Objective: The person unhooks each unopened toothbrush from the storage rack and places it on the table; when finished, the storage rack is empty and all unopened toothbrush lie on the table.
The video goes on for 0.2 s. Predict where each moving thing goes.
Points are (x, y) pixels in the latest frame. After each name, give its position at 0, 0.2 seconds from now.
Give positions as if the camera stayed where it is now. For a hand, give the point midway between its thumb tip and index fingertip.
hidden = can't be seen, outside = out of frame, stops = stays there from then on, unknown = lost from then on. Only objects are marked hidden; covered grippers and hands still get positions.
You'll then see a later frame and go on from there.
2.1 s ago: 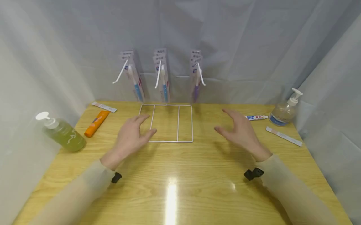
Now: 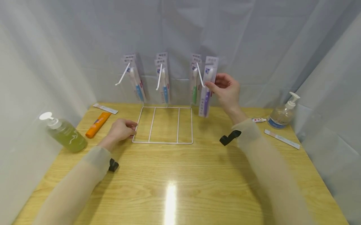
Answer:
packaged purple toothbrush: (208, 87) (217, 93)
right hand: (204, 82) (213, 87)

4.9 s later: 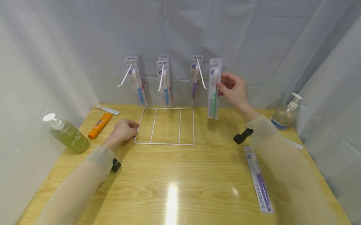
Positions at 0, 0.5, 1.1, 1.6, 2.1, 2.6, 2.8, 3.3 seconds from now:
packaged green toothbrush: (214, 89) (234, 127) (240, 165) (243, 175) stops
right hand: (211, 83) (231, 111) (232, 144) (234, 152) (237, 155) (224, 131) (214, 114) (199, 79)

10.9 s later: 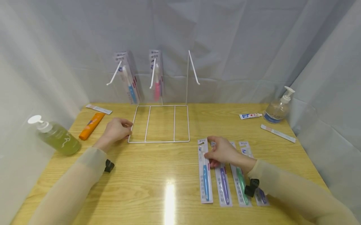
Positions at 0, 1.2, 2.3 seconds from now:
packaged pink toothbrush: (156, 78) (156, 78) (172, 80)
left hand: (129, 128) (147, 90) (165, 80)
right hand: (201, 145) (180, 123) (181, 122)

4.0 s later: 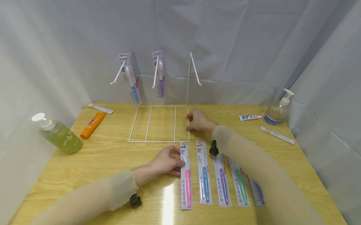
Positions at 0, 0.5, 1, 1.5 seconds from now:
left hand: (179, 158) (172, 144) (151, 90) (154, 78)

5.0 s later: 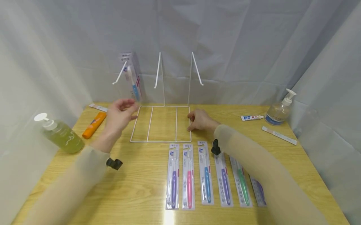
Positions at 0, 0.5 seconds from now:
left hand: (134, 104) (128, 83)

